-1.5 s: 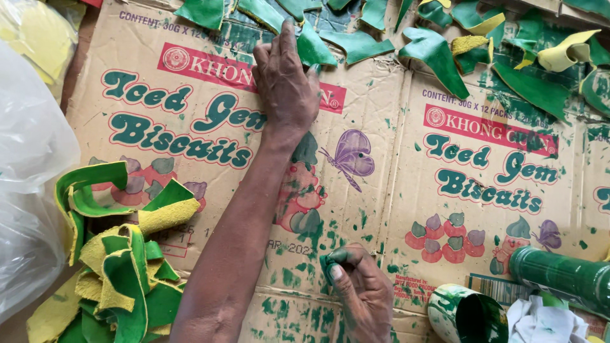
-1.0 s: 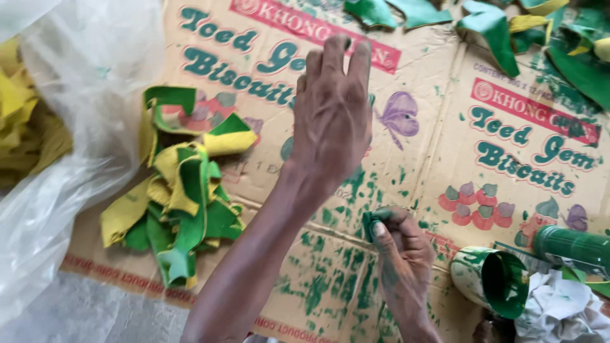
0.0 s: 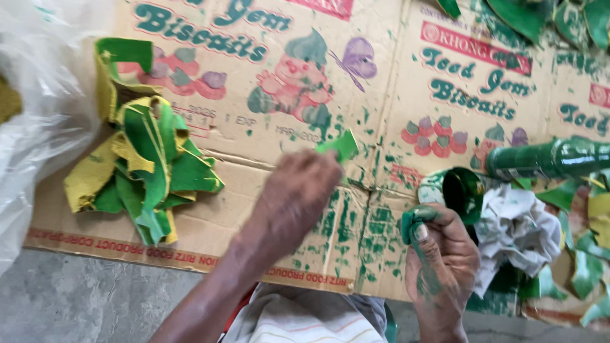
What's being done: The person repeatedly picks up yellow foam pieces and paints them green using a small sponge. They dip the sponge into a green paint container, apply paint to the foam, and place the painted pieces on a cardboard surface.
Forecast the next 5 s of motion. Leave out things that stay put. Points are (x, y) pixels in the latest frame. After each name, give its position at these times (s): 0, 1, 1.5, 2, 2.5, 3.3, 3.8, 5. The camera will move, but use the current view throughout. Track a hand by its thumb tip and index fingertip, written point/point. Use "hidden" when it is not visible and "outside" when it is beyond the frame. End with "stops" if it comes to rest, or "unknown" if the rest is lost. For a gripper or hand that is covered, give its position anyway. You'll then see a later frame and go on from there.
small green paint-soaked sponge: (411, 225) (383, 196) (377, 196) (450, 214) (412, 214) (359, 214) (348, 189) (329, 190)
short angular green and yellow foam piece: (338, 148) (339, 205) (346, 209) (368, 202) (346, 211) (338, 208) (336, 206) (333, 210)
left hand: (324, 184)/(334, 168) (342, 267)/(364, 236) (330, 231)/(341, 202) (345, 250)/(376, 220) (333, 231)/(345, 195) (328, 238)/(328, 205) (321, 240)/(322, 209) (313, 242)/(318, 223)
right hand: (422, 230)/(421, 212) (390, 197)/(390, 190) (384, 197)/(383, 190) (452, 218)/(458, 208) (461, 202)/(455, 195) (361, 221)/(364, 211) (354, 190)/(361, 182) (335, 194)/(334, 185)

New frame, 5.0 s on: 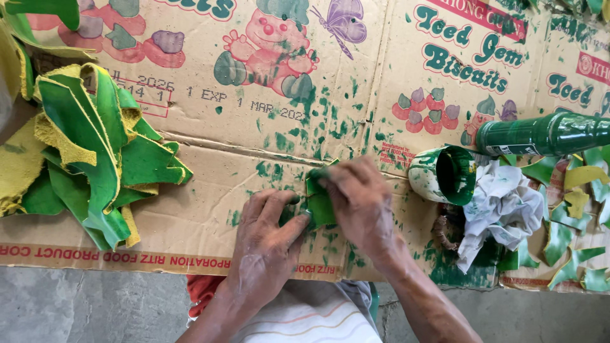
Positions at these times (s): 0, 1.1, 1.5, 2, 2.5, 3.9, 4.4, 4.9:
small green paint-soaked sponge: (317, 176) (313, 215) (329, 219) (322, 223) (323, 232) (336, 220) (328, 229) (323, 220)
left hand: (301, 235)/(306, 215) (300, 236)/(305, 180) (300, 234)/(301, 172) (300, 239)/(300, 170) (293, 232)/(300, 172) (312, 246)/(297, 173) stops
right hand: (325, 180)/(324, 170) (326, 224)/(319, 211) (335, 225)/(335, 214) (325, 227)/(328, 218) (325, 237)/(331, 228) (343, 226)/(347, 217) (337, 236)/(337, 222) (328, 228)/(329, 217)

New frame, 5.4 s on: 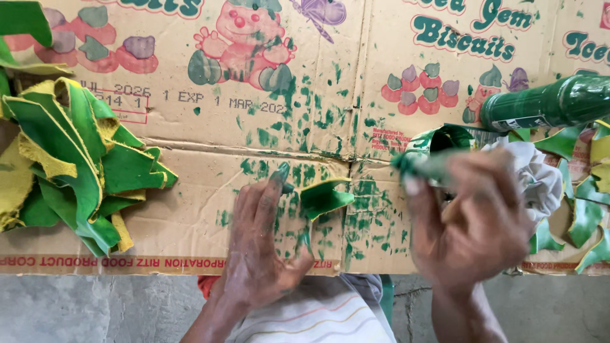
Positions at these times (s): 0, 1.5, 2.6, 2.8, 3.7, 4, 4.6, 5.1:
small green paint-soaked sponge: (406, 165) (368, 179) (348, 177) (356, 164) (309, 205) (307, 212) (394, 203) (415, 199)
short angular green and yellow foam piece: (323, 197) (378, 48) outside outside outside outside hidden hidden
long notched green and yellow foam piece: (59, 148) (59, 148) (59, 148) (59, 148) (71, 129) (168, 142) (320, 159) (351, 158)
left hand: (306, 245)/(278, 172) (344, 56)/outside outside outside (116, 142)/outside (190, 156)/(133, 123) (307, 165)/(311, 138) (349, 175)/(353, 148)
right hand: (416, 170)/(426, 167) (367, 185)/(378, 176) (352, 182)/(359, 176) (359, 170)/(366, 162) (313, 209)/(319, 199) (312, 218)/(319, 207) (397, 209)/(402, 203) (424, 202)/(423, 187)

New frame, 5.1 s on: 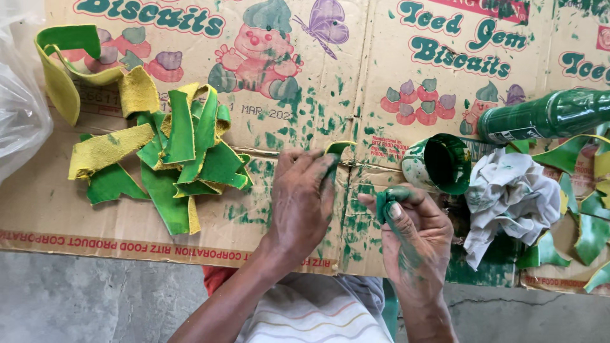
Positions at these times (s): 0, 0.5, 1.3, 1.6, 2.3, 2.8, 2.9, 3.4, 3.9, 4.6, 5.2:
small green paint-soaked sponge: (386, 204) (357, 194) (345, 236) (342, 239) (422, 214) (438, 193) (441, 189) (456, 169) (365, 196) (337, 130) (337, 125)
long notched green and yellow foam piece: (333, 167) (324, 200) (323, 189) (324, 191) (326, 189) (324, 193) (325, 195) (325, 197) (333, 192) (329, 189) (328, 184)
left hand: (328, 181)/(331, 157) (317, 187)/(326, 163) (305, 220)/(317, 180) (307, 224)/(316, 179) (315, 229)/(323, 184) (315, 241)/(328, 182) (313, 240)/(330, 185) (309, 237)/(331, 186) (319, 233)/(323, 173) (312, 231)/(303, 172) (311, 232)/(298, 171)
right hand: (395, 207)/(394, 192) (362, 197)/(359, 190) (350, 242)/(345, 229) (349, 245)/(345, 235) (427, 220)/(434, 215) (448, 165)/(446, 158) (447, 169)/(443, 162) (460, 174)/(462, 163) (370, 203)/(374, 192) (337, 136)/(342, 126) (342, 134)/(344, 125)

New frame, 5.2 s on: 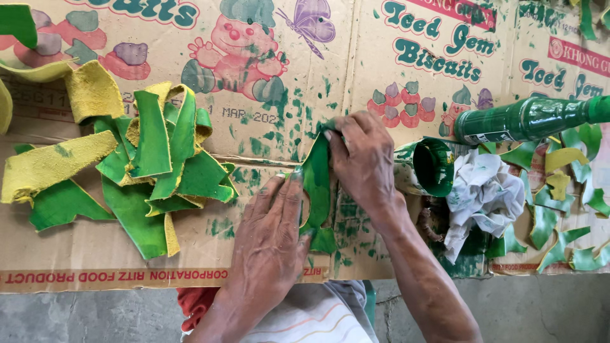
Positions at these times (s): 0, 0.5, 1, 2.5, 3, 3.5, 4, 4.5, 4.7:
small green paint-soaked sponge: (327, 128) (305, 178) (313, 186) (324, 144) (338, 158) (326, 216) (308, 225) (300, 233) (301, 235)
left hand: (305, 238)/(294, 177) (307, 238)/(286, 180) (308, 237)/(277, 175) (308, 244)/(292, 185) (308, 244)/(287, 184) (306, 251)/(286, 188) (302, 251)/(288, 185) (288, 260)/(285, 194) (285, 261)/(290, 202)
right hand: (331, 137)/(334, 129) (315, 175)/(316, 166) (323, 185)/(318, 174) (327, 149)/(328, 144) (343, 160)/(346, 152) (331, 217)/(328, 207) (321, 232)/(315, 220) (317, 248)/(309, 232) (317, 248)/(308, 234)

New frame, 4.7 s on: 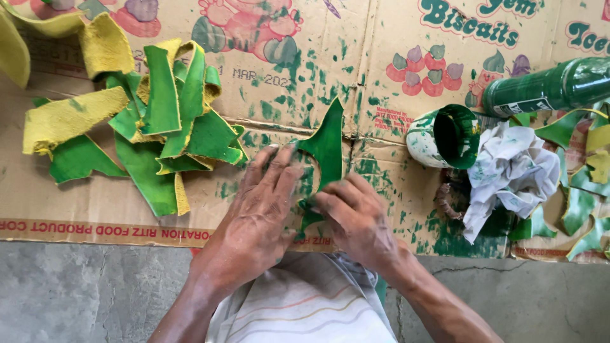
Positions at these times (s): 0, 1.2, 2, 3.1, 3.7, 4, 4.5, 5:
small green paint-soaked sponge: (309, 204) (346, 205) (350, 200) (346, 234) (356, 226) (357, 211) (360, 172) hidden
long notched green and yellow foam piece: (327, 157) (328, 164) (323, 166) (332, 169) (345, 148) (367, 122) (483, 45) outside
left hand: (291, 229)/(297, 167) (303, 239)/(308, 189) (308, 237)/(301, 187) (311, 228)/(303, 185) (339, 196)/(309, 128) (351, 165)/(340, 106) (427, 68)/(457, 36) outside
right hand: (326, 218)/(315, 203) (357, 209)/(361, 201) (357, 210)/(359, 200) (361, 243)/(359, 230) (366, 235)/(371, 222) (362, 221)/(373, 207) (362, 180)/(376, 166) (351, 182)/(358, 171)

